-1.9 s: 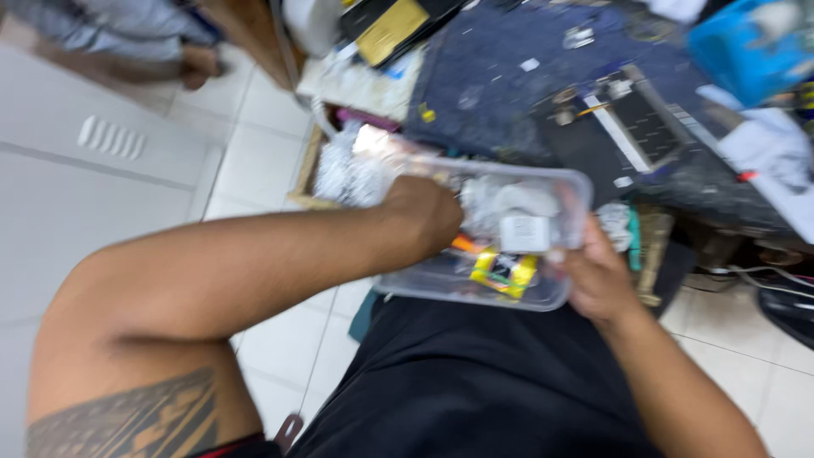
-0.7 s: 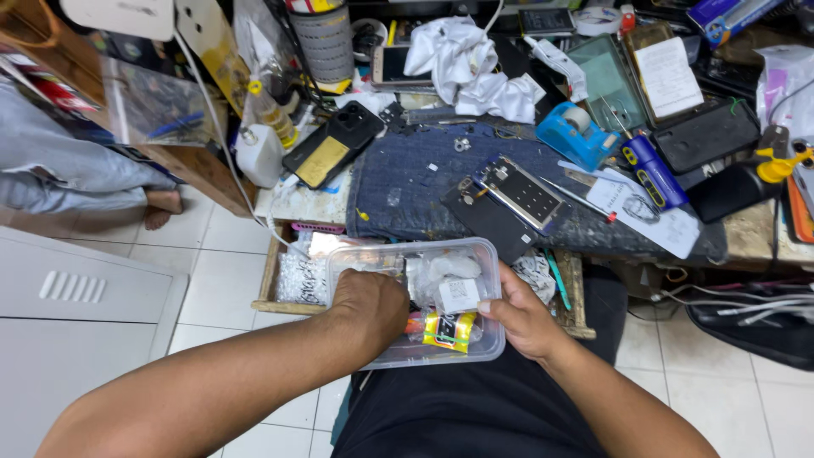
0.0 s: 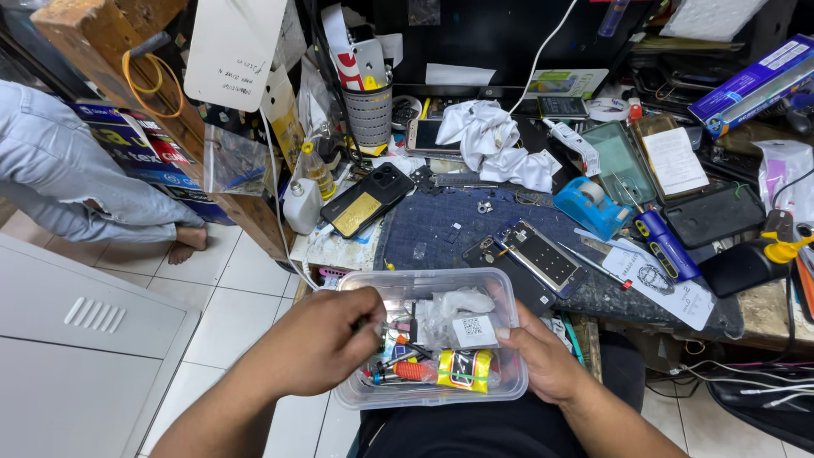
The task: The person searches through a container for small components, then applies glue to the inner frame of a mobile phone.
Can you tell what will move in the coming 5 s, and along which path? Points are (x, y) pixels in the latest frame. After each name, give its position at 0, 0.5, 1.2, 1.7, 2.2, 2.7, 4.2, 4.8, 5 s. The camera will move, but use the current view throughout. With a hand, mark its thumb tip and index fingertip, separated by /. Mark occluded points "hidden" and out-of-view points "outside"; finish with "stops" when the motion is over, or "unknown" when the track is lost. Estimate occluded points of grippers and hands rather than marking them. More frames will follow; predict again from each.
clear plastic container: (430, 337) (563, 225) (736, 154) (714, 175) stops
bunch of small green circuit boards: (380, 329) (324, 294) (413, 298) hidden hidden hidden (501, 291) stops
left hand: (371, 332)/(370, 326) (310, 285)/(315, 282) (400, 287)/(402, 283) unknown
right hand: (501, 332)/(485, 288) (666, 237)/(645, 195) (813, 165)/(796, 159) outside outside outside (506, 282)/(506, 284) (744, 140)/(752, 134) (731, 173)/(731, 164)

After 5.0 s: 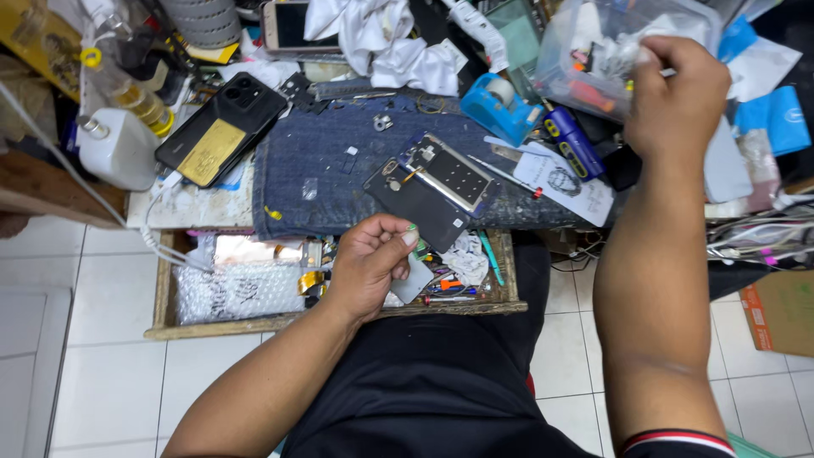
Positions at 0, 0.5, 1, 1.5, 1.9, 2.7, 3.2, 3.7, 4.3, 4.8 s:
bunch of small green circuit boards: (413, 234) (426, 262) (417, 259) (421, 265) (423, 266) (412, 272) (385, 275) (373, 279) stops
left hand: (412, 235)/(412, 232) (414, 251)/(416, 248) (394, 258)/(402, 263) (397, 264)/(409, 267) (400, 266)/(411, 269) (387, 255)/(421, 274) (351, 240)/(411, 240) (299, 257)/(399, 233) (293, 259)/(397, 231) (292, 263)/(395, 230)
right hand: (647, 61)/(647, 49) (426, 276)/(442, 241) (425, 269)/(432, 252) (431, 272)/(436, 256) (432, 273)/(436, 253) (431, 256)/(429, 263) (398, 313)/(400, 293) (375, 314)/(381, 285) (386, 295)/(388, 281) (373, 309)/(373, 288)

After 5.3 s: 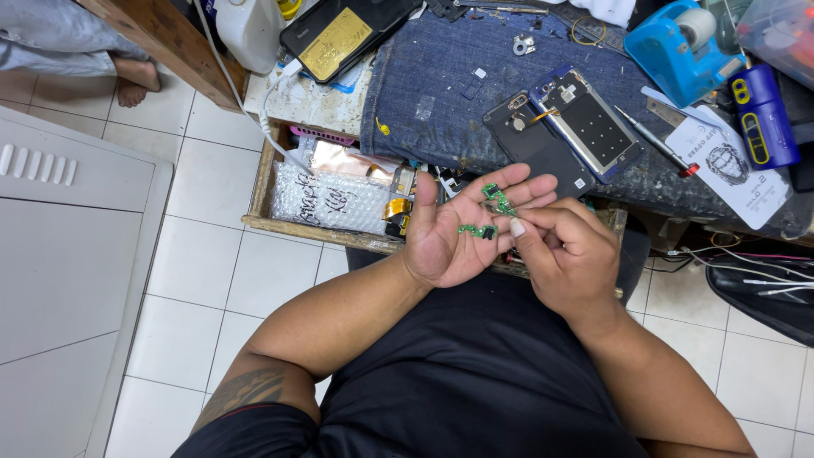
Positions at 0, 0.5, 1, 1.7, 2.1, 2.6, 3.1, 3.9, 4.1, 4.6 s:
bunch of small green circuit boards: (488, 215) (489, 211) (487, 214) (482, 225) (483, 227) (484, 224) (478, 225) (469, 242) (471, 237) (476, 228)
right hand: (518, 219)/(519, 211) (513, 228)/(527, 208) (507, 235)/(519, 217) (492, 250)/(497, 224) (501, 238)/(503, 220) (516, 232)/(506, 237) (493, 251)/(493, 231) (482, 249)/(468, 229) (490, 245)/(485, 228) (489, 245)/(485, 230)

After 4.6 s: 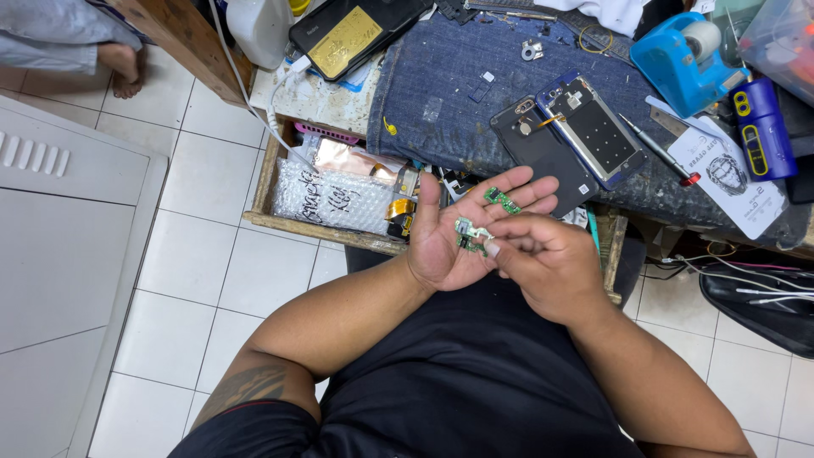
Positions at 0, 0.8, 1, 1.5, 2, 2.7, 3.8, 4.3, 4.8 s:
bunch of small green circuit boards: (482, 226) (481, 226) (481, 228) (478, 234) (478, 236) (475, 238) (477, 234) (475, 231) (550, 201)
left hand: (417, 171)/(530, 169) (414, 173)/(529, 176) (414, 171)/(530, 178) (425, 174)/(533, 187) (421, 169)/(531, 190) (417, 169)/(536, 178) (414, 167)/(534, 172) (415, 175)/(527, 172) (536, 190)/(566, 162)
right hand: (494, 243)/(491, 228) (527, 213)/(527, 196) (536, 209)/(523, 191) (517, 214)/(507, 194) (508, 226)/(515, 213) (498, 246)/(494, 224) (529, 237)/(532, 223) (478, 252)/(489, 217) (553, 219)/(557, 195)

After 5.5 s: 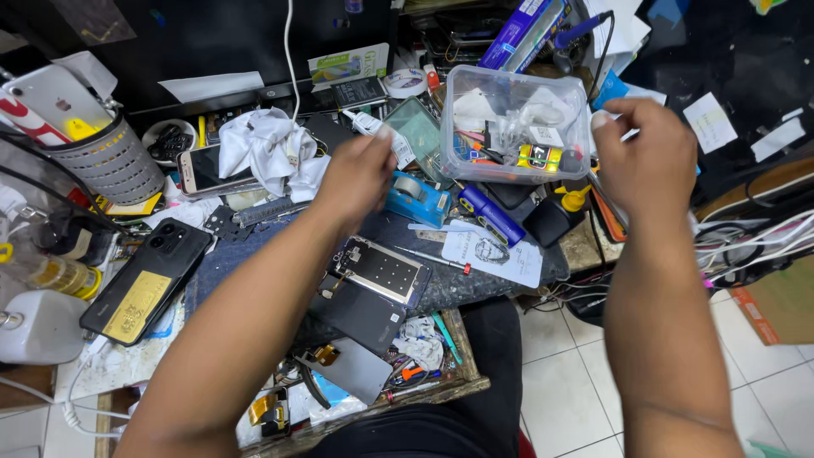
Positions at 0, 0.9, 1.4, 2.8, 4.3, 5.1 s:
clear plastic container: (515, 125) (392, 256) (292, 420) outside outside (232, 453)
bunch of small green circuit boards: hidden (272, 300) outside outside hidden hidden
crumpled clear plastic bag: (528, 125) (528, 125) (528, 125) (297, 401) outside outside
yellow glue packet: (539, 156) (539, 156) (539, 156) (305, 417) hidden hidden
left hand: (384, 135)/(390, 166) (290, 302)/(259, 242) outside/(176, 435) outside outside/(151, 455) outside
right hand: (598, 125)/(609, 115) (480, 277)/(480, 250) (372, 402)/(370, 374) (283, 427)/(271, 427) outside/(211, 437) (287, 413)/(293, 406)

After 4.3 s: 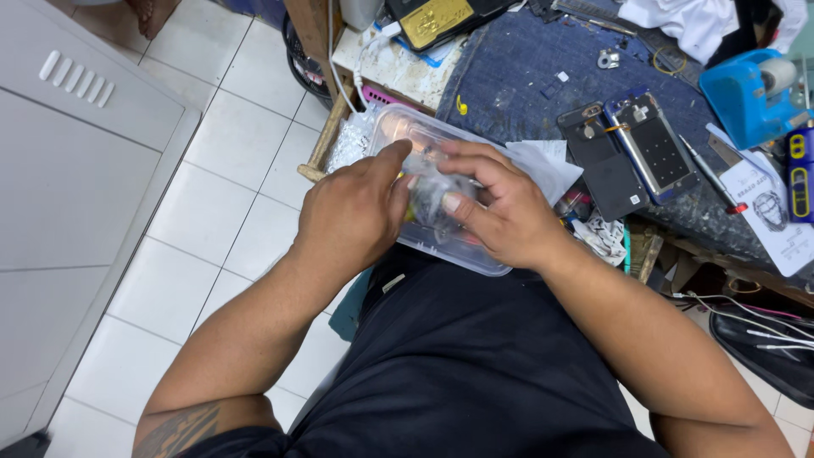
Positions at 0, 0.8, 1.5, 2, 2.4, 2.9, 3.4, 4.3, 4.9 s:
clear plastic container: (445, 191) (435, 197) (435, 197) (435, 197) (435, 197) (435, 197) (446, 188) (402, 176) (360, 122)
bunch of small green circuit boards: hidden hidden (426, 190) (429, 192) (429, 191) (433, 188) (440, 198) (450, 215) (450, 215)
small zip bag with circuit board: hidden (453, 188) (485, 198) (490, 198) (488, 198) (492, 200) (596, 178) (639, 207) outside
crumpled clear plastic bag: (432, 191) (402, 187) hidden hidden hidden hidden (399, 169) stops
left hand: (409, 181)/(405, 146) (408, 228)/(412, 220) (460, 193)/(462, 196) (462, 195)/(469, 195) (460, 195)/(468, 193) (467, 195)/(472, 189) (472, 218)/(495, 195) (335, 149)/(330, 143) (284, 63)/(295, 43)
right hand: (448, 202)/(444, 169) (479, 201)/(482, 199) (514, 209)/(507, 184) (516, 209)/(509, 186) (515, 210)/(509, 187) (514, 206)/(510, 193) (609, 189)/(610, 172) (646, 217)/(648, 198) outside

